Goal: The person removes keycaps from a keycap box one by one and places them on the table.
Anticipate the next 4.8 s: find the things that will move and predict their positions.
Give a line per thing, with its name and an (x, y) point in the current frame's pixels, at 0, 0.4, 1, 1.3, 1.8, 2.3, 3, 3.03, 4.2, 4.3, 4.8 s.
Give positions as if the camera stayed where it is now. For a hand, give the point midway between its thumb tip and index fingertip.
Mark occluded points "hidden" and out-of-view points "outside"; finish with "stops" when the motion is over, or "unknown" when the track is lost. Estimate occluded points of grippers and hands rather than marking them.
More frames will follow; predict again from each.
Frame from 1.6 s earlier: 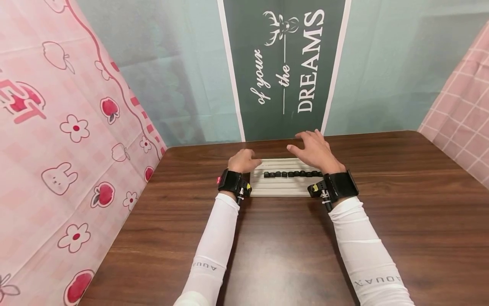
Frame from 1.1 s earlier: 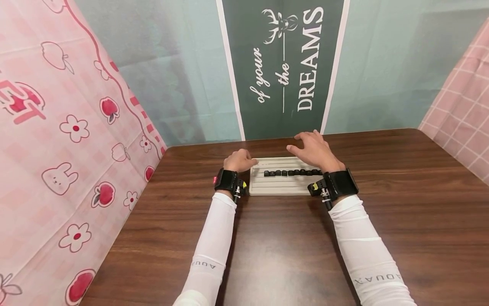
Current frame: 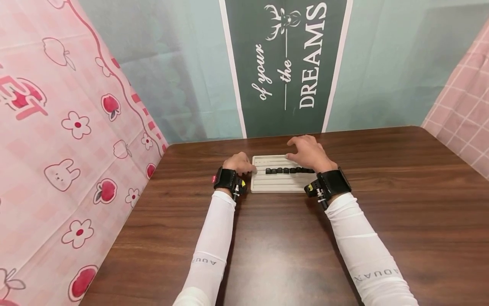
black keycap: (268, 171) (268, 171) (268, 170) (268, 170) (269, 170) (270, 169) (256, 174) (255, 175) (256, 193) stops
right hand: (293, 151) (278, 163) (271, 171) (272, 173) (274, 173) (274, 171) (264, 176) (263, 177) (265, 195) stops

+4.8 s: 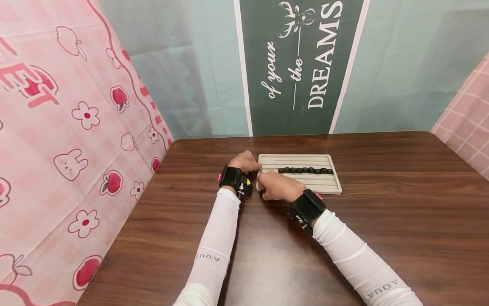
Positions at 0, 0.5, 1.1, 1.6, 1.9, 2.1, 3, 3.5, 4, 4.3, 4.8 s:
right hand: (272, 195) (271, 194) (269, 192) (276, 179) (283, 173) (285, 171) (288, 161) (286, 168) (286, 171) stops

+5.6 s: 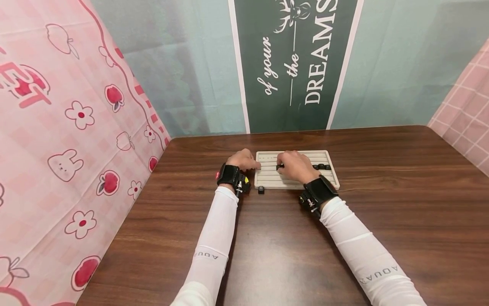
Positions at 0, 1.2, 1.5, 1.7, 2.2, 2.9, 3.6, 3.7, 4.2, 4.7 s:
black keycap: (280, 166) (281, 166) (281, 166) (279, 165) (267, 175) (267, 188) stops
right hand: (284, 168) (284, 169) (285, 169) (283, 168) (274, 177) (273, 190) stops

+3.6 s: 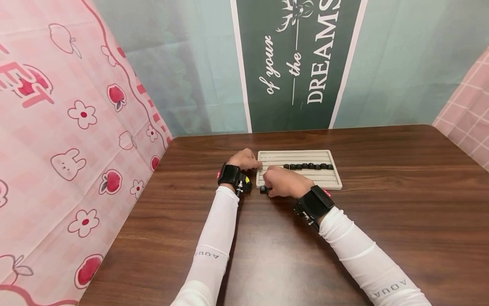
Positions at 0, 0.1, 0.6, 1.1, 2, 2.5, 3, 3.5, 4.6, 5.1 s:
right hand: (278, 193) (278, 193) (278, 193) (277, 192) (277, 192) (277, 192) (276, 190) (283, 176) (294, 164) (293, 168)

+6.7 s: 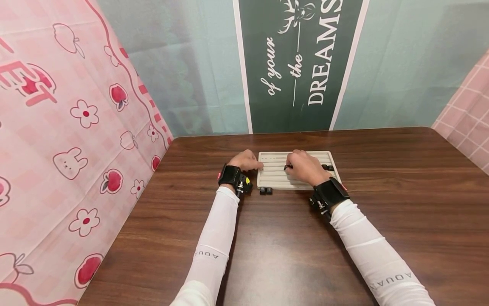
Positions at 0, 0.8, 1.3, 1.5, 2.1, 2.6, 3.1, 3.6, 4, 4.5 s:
black keycap: (287, 167) (278, 176) (274, 187) (274, 188) stops
right hand: (296, 170) (285, 176) (283, 187) (283, 189) (282, 192) (281, 192) (281, 191) (279, 185) (286, 176) (299, 165)

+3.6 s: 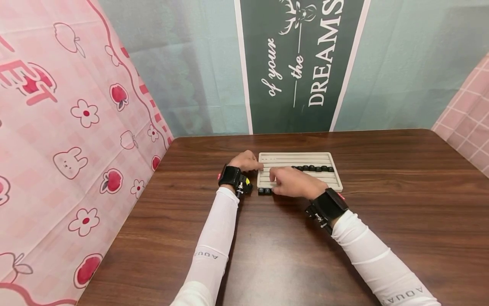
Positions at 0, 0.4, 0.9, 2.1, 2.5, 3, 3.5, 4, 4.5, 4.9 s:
right hand: (280, 186) (287, 177) (299, 166) (300, 169) stops

